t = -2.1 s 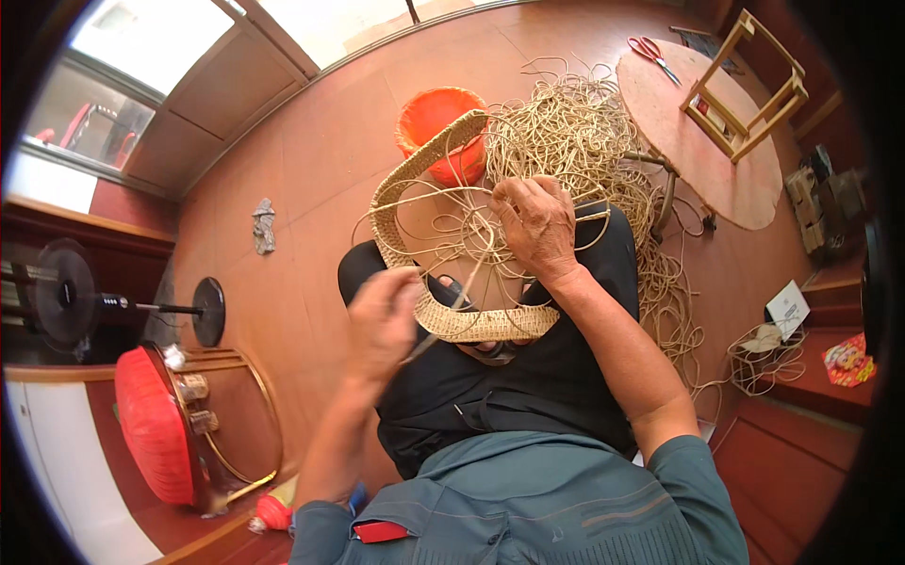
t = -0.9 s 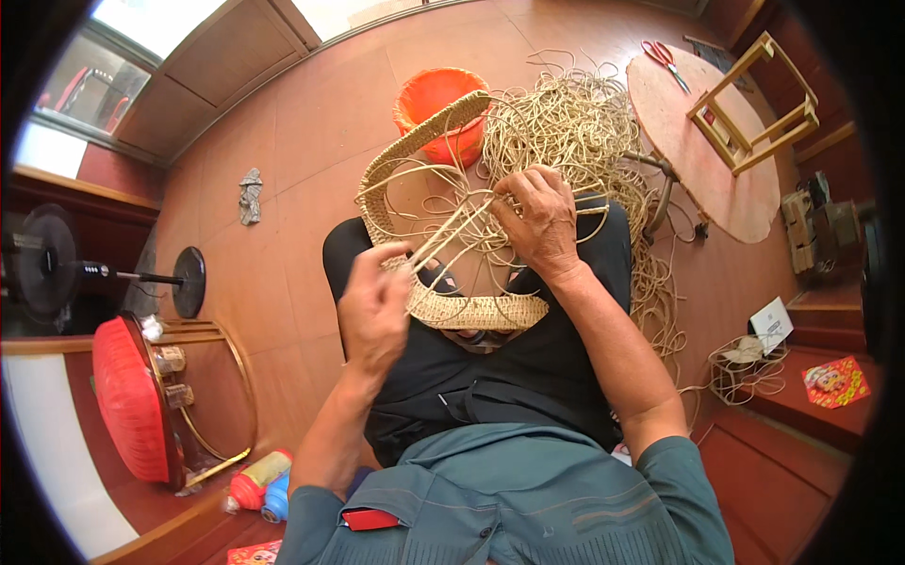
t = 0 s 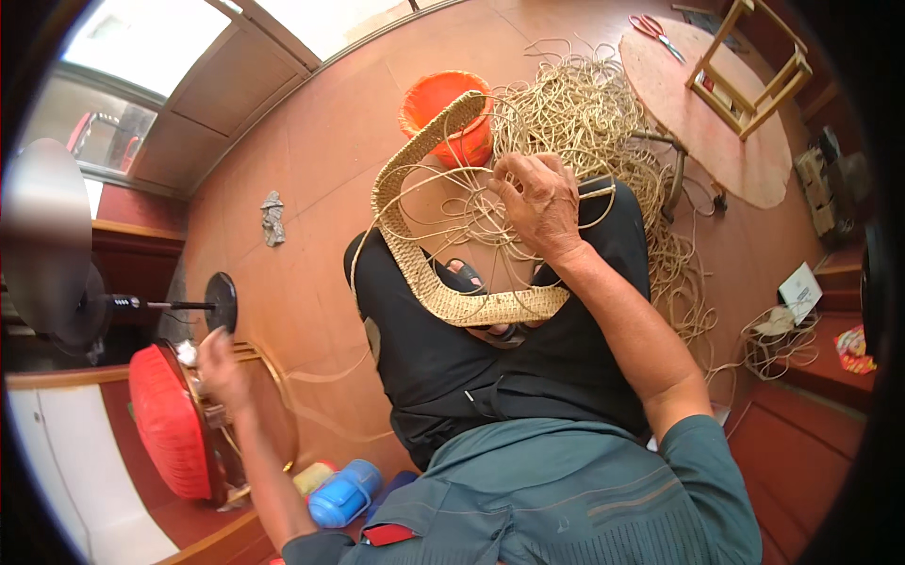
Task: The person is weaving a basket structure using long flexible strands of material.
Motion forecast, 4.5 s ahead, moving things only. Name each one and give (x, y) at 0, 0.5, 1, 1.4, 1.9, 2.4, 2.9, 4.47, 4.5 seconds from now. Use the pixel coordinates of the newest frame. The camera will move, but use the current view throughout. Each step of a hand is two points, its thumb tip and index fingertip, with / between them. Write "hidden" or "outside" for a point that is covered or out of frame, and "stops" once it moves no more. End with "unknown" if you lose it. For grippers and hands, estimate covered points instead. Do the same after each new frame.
partly woven straw basket: (396, 234) (401, 254) (395, 254) (397, 236) (388, 230) (383, 227) (398, 243) (398, 267) (399, 267)
long straw weaving strand: (365, 237) (388, 215) (404, 196) (376, 293) (310, 312) (365, 267) (464, 167) (501, 106) (502, 106)
left hand: (222, 337)/(217, 329) (494, 222)/(459, 178) (486, 236)/(484, 221) (290, 336)/(291, 328) (136, 457)/(143, 468) (465, 201)/(459, 177) (478, 116)/(467, 116) (499, 85)/(480, 81) (499, 85)/(480, 81)
right hand: (492, 185)/(504, 182) (507, 195)/(506, 182) (501, 196)/(503, 184) (498, 196)/(507, 190) (486, 196)/(497, 194) (487, 188)/(501, 189) (494, 196)/(508, 192) (521, 110)/(518, 106) (520, 109)/(517, 105)

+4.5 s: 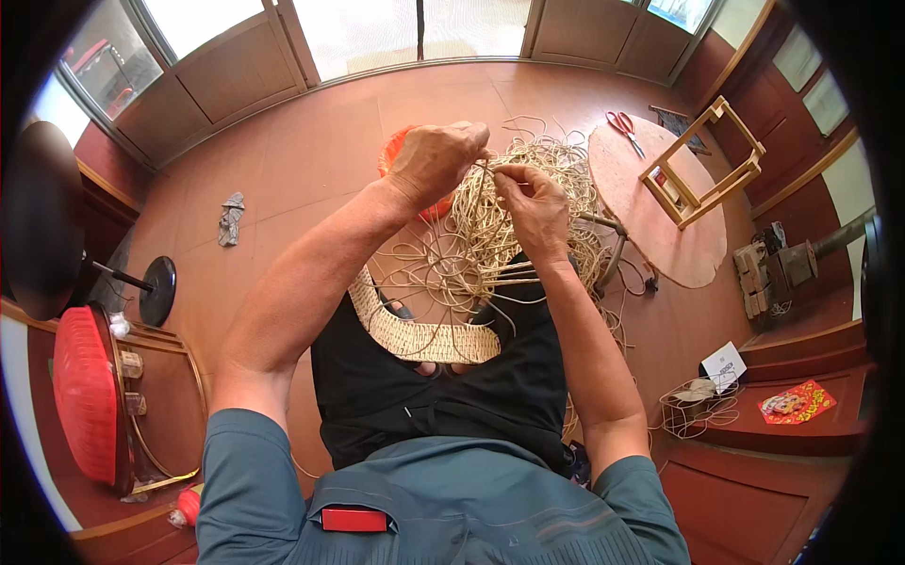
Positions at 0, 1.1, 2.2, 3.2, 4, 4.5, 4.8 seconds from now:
partly woven straw basket: (362, 287) (358, 286) (350, 266) (353, 249) stops
long straw weaving strand: (484, 169) (472, 157) (472, 177) (350, 152) (300, 260) (398, 152) (415, 136)
left hand: (486, 152)/(473, 144) (484, 139)/(473, 133) (466, 194)/(463, 183) (219, 131)/(248, 146) (134, 184)/(135, 180) (452, 238)/(454, 231) (465, 216)/(464, 205)
right hand: (498, 175)/(495, 171) (484, 169)/(487, 166) (487, 175)/(487, 171) (480, 161)/(484, 168) stops

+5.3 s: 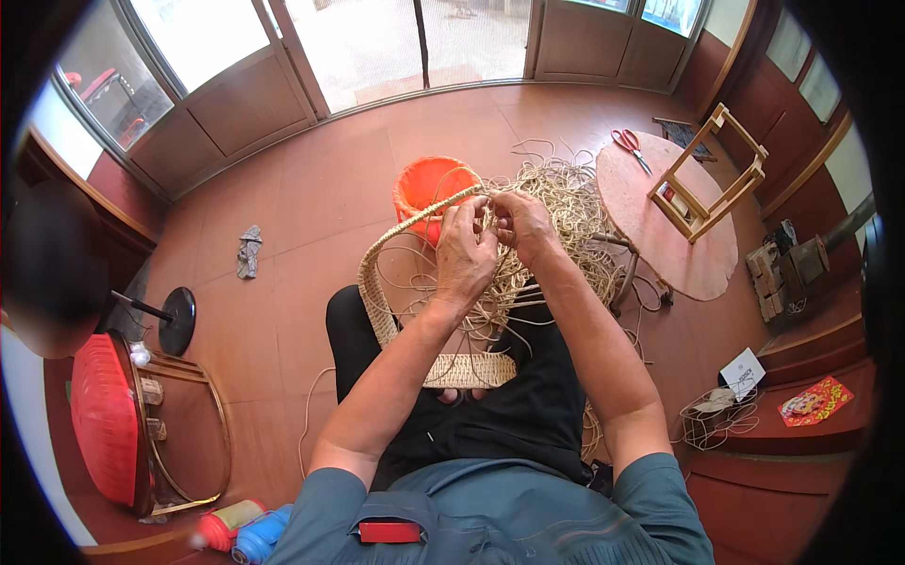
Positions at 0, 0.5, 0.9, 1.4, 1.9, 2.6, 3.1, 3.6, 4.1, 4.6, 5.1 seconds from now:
partly woven straw basket: (372, 291) (371, 292) (370, 290) (367, 278) (375, 297) (372, 286) (368, 264) (384, 307) (383, 309) (370, 285) (370, 289)
long straw weaving strand: (455, 172) (480, 207) (479, 203) (486, 199) (459, 176) (276, 284) (464, 199) (479, 196) (467, 197) (485, 202) (485, 217)
left hand: (492, 225)/(483, 201) (501, 221)/(503, 223) (486, 219)/(478, 221) (486, 179)/(502, 192) (418, 172)/(437, 184) (71, 396)/(76, 409) (452, 201)/(445, 189) (492, 168)/(482, 164) (478, 159)/(475, 152) (478, 215)/(474, 210) (481, 230)/(477, 233)

